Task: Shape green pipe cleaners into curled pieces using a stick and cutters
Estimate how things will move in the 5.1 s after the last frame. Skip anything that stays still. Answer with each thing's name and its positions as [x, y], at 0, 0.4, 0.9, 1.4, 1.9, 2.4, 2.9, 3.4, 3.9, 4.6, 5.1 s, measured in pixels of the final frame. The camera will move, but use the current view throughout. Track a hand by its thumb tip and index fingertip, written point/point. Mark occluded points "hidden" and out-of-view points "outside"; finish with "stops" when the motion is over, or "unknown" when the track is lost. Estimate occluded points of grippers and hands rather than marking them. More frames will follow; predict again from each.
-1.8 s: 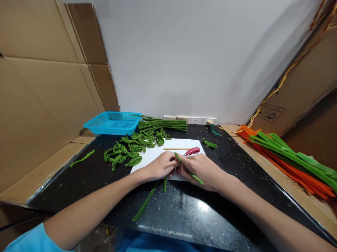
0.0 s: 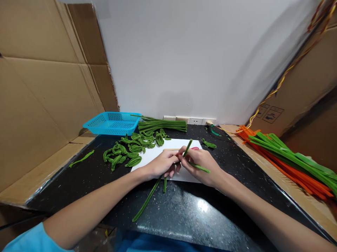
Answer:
green pipe cleaner: [184, 156] [184, 151] [184, 150] [181, 146] [182, 147] [181, 149] stops
left hand: [183, 158]/[183, 163] [185, 152]/[178, 159] [185, 151]/[182, 154] [181, 147]/[178, 148] [183, 149]/[179, 150] [180, 149]/[177, 151] [182, 149]/[179, 153] [181, 148]/[178, 152] [179, 148]/[176, 153] [182, 148]/[182, 154] [183, 150]/[180, 153]
right hand: [180, 157]/[180, 160] [180, 148]/[189, 160] [182, 148]/[189, 160] [183, 148]/[182, 150] [182, 150]/[184, 153] [181, 151]/[181, 158] [180, 151]/[185, 164] [181, 152]/[183, 162] [182, 152]/[181, 157] [183, 152]/[186, 162] [183, 152]/[184, 160]

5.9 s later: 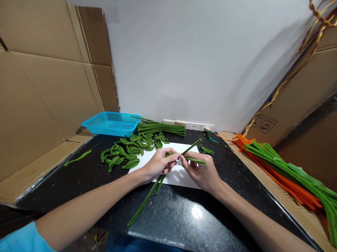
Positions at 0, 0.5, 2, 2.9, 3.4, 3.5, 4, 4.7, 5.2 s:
green pipe cleaner: [181, 155] [180, 159] [180, 160] [179, 161] stops
left hand: [182, 155]/[179, 159] [182, 156]/[177, 162] [182, 156]/[176, 163] [182, 157]/[176, 165] [182, 160]/[175, 167] stops
right hand: [181, 157]/[182, 166] [181, 161]/[184, 169] [180, 164]/[184, 173] [178, 165]/[182, 173] [177, 168]/[181, 175] stops

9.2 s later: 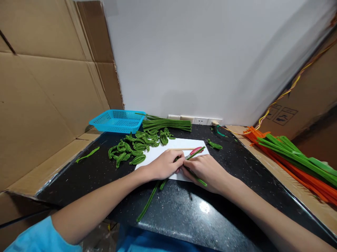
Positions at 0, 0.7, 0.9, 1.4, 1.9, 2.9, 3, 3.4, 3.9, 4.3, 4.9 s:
left hand: [184, 160]/[181, 167] [184, 159]/[179, 167] [184, 160]/[180, 167] [185, 160]/[180, 168] [187, 152]/[183, 158] [186, 149]/[182, 158] [186, 149]/[182, 158] [187, 153]/[182, 161] stops
right hand: [184, 168]/[187, 172] [185, 169]/[188, 172] [184, 168]/[187, 171] [182, 165]/[185, 170] [184, 159]/[186, 162] [184, 158]/[188, 164] [183, 159]/[188, 165] [183, 163]/[188, 167] [183, 165]/[187, 167] [186, 166]/[187, 166] [187, 166]/[186, 168]

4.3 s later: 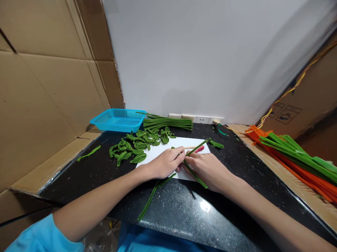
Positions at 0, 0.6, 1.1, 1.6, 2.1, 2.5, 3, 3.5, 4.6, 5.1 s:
green pipe cleaner: [185, 157] [185, 156] [185, 156] [186, 155] [185, 152] [185, 150] [188, 150] [191, 151] [186, 149] [186, 152]
left hand: [187, 153]/[183, 162] [187, 154]/[184, 162] [187, 155]/[183, 162] [187, 154]/[181, 162] [188, 148]/[183, 158] [186, 145]/[184, 157] [187, 148]/[188, 160] stops
right hand: [187, 165]/[188, 165] [188, 165]/[188, 166] [190, 165]/[187, 166] [186, 166]/[185, 168] [185, 157]/[187, 163] [185, 153]/[186, 158] [188, 152]/[183, 148] [187, 153]/[187, 157] [190, 154]/[193, 161] [188, 155]/[191, 162]

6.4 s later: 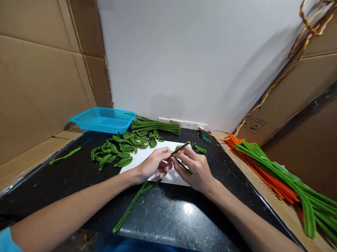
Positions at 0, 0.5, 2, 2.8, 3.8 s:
left hand: [174, 151]/[169, 159] [173, 148]/[170, 155] [173, 148]/[169, 147] [171, 150]/[173, 148] [174, 152]/[174, 150]
right hand: [175, 159]/[173, 159] [177, 156]/[170, 151] [175, 149]/[175, 153] [174, 151]/[174, 161] [176, 150]/[175, 152]

